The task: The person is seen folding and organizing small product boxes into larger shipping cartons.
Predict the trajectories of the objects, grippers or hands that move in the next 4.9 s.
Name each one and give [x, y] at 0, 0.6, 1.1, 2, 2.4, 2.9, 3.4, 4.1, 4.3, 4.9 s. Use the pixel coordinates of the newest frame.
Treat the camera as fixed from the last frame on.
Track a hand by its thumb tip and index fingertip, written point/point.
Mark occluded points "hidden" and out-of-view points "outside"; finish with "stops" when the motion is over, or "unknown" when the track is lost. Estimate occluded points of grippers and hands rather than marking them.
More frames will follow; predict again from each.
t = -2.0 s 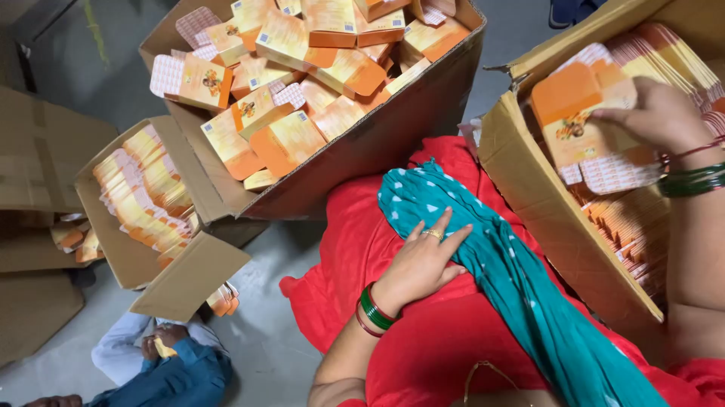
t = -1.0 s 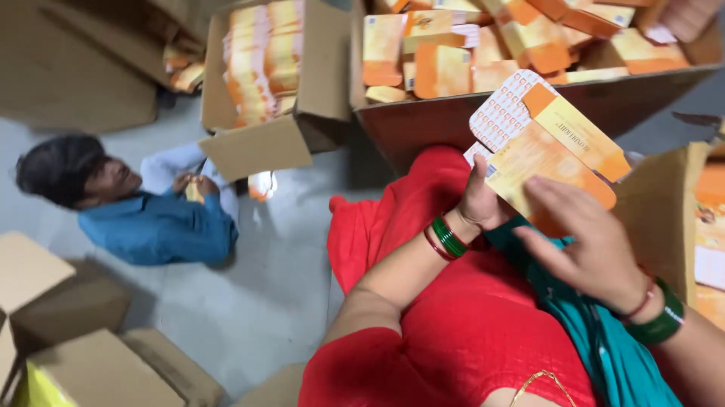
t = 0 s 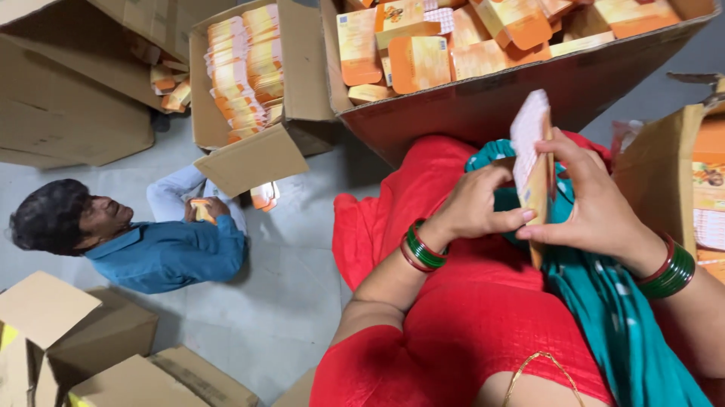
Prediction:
small orange product box: [536, 175] [542, 191] [537, 206] [528, 225] [546, 156] [570, 8] stops
small orange product box: hidden hidden hidden hidden hidden outside outside [545, 186] [557, 185] [550, 227]
left hand: [527, 218]/[519, 174] [536, 210]/[504, 136] [531, 195]/[498, 140] [531, 215]/[515, 169] [528, 228]/[474, 153] [490, 190]/[466, 150] [535, 226]/[514, 150] [515, 194]/[535, 162] [532, 188]/[505, 131] [541, 194]/[516, 142]
right hand: [525, 239]/[541, 145] [555, 185]/[590, 129] [569, 179]/[610, 115] [563, 192]/[549, 179] [577, 181]/[582, 156] outside outside [555, 202]/[623, 113] [564, 193]/[609, 131] [591, 190]/[590, 185]

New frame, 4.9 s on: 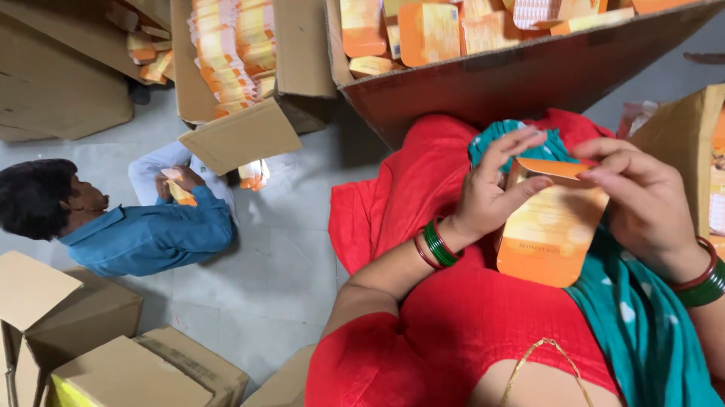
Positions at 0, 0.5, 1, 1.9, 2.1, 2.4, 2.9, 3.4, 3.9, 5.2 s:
small orange product box: outside outside outside outside [601, 144] [574, 157] [580, 157] [556, 191] [565, 200] outside
left hand: [543, 186]/[519, 131] [550, 202]/[528, 177] unknown
right hand: [595, 182]/[593, 177] [593, 195]/[579, 180] unknown

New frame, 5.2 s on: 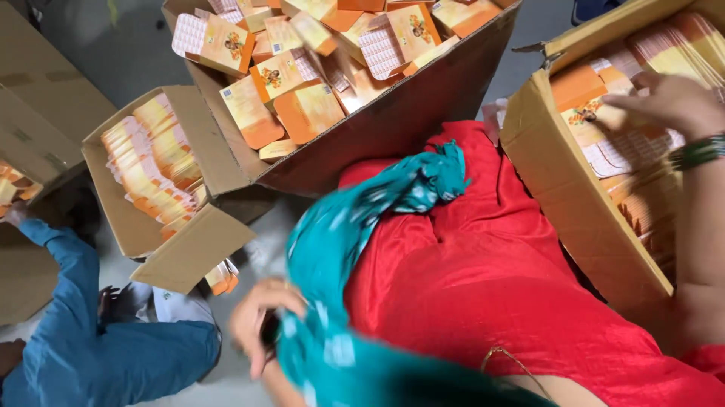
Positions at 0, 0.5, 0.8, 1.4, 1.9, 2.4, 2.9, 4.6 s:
small orange product box: [600, 115] [629, 90] [586, 108] [422, 177] [442, 199] [438, 234] [449, 259] [304, 114]
left hand: [282, 341]/[321, 291] [365, 276]/[375, 268] [515, 268]/[528, 228] [448, 197]/[454, 175] [459, 201]/[449, 167] [452, 208]/[417, 171] [456, 208]/[398, 168] [355, 124]/[322, 103]
right hand: [605, 98]/[637, 82] [643, 75]/[663, 66] unknown

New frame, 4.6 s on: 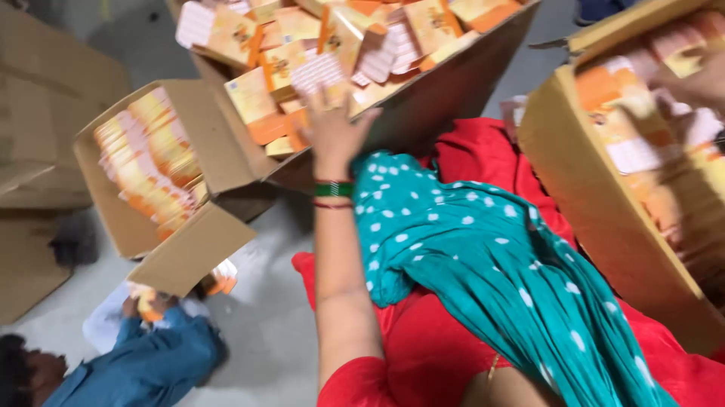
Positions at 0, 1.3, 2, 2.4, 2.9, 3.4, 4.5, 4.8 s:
small orange product box: [331, 99] [343, 115] stops
small orange product box: [625, 111] [488, 170] [491, 199] [492, 208] [490, 211] [482, 208] hidden hidden
small orange product box: hidden [622, 162] [622, 162] [622, 162] [622, 162] [622, 162] [622, 162] [651, 118]
left hand: [378, 114]/[345, 90] [461, 218]/[501, 173] [476, 200]/[470, 186] [488, 199]/[448, 146] [497, 224]/[464, 166] [478, 218]/[452, 177] [466, 209]/[441, 178] [509, 211]/[508, 191]
right hand: [651, 93]/[687, 57] [490, 217]/[492, 151] [499, 183]/[508, 190] [515, 199]/[515, 143] [515, 201]/[518, 180] [504, 184]/[501, 169] [635, 117]/[662, 110] [661, 110]/[688, 99]

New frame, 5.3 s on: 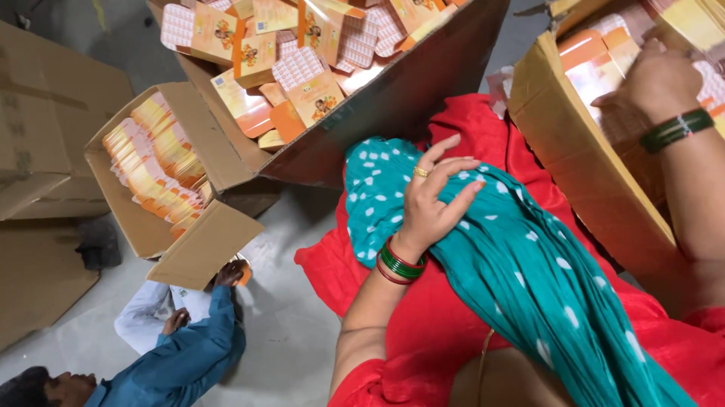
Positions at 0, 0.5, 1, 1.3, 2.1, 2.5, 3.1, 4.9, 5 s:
small orange product box: [634, 102] [399, 163] [427, 180] [429, 197] [449, 212] [451, 214] [452, 208] [256, 80] [256, 80]
small orange product box: hidden hidden [572, 124] [572, 124] hidden hidden hidden hidden [481, 128]
left hand: [480, 184]/[474, 165] [488, 216]/[446, 134] [465, 194]/[462, 147] [458, 172]/[423, 133] [462, 172]/[429, 138] [471, 193]/[425, 139] [462, 190]/[436, 156] [487, 192]/[443, 133] [502, 209]/[437, 122]
right hand: [597, 105]/[654, 51] [503, 158]/[493, 134] [469, 180]/[477, 110] [475, 164]/[485, 119] [476, 155]/[490, 142] [484, 162]/[475, 145] [485, 154]/[465, 140] unknown

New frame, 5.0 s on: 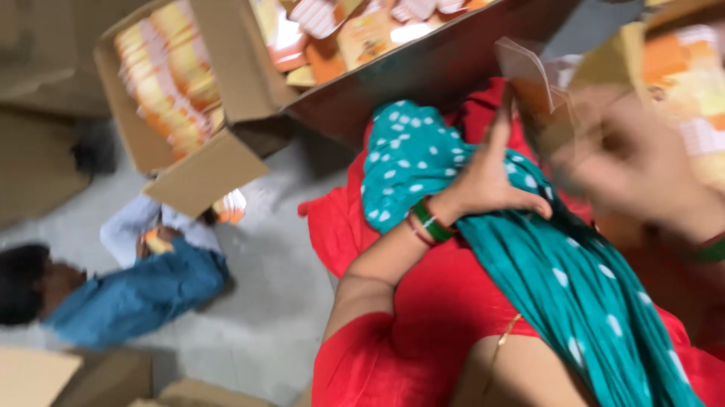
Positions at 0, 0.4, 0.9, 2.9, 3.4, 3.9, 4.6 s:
small orange product box: [549, 113] [517, 148] [534, 164] hidden hidden hidden hidden
small orange product box: [683, 90] [683, 90] [683, 90] [683, 90] hidden hidden [561, 131]
left hand: [547, 200]/[510, 92] [505, 195]/[514, 124] [524, 166]/[505, 113] [510, 141]/[488, 94] [531, 146]/[523, 108] [553, 175]/[533, 94] [516, 176]/[520, 114]
right hand: [591, 148]/[611, 129] [516, 176]/[533, 120] [550, 140]/[554, 132] unknown

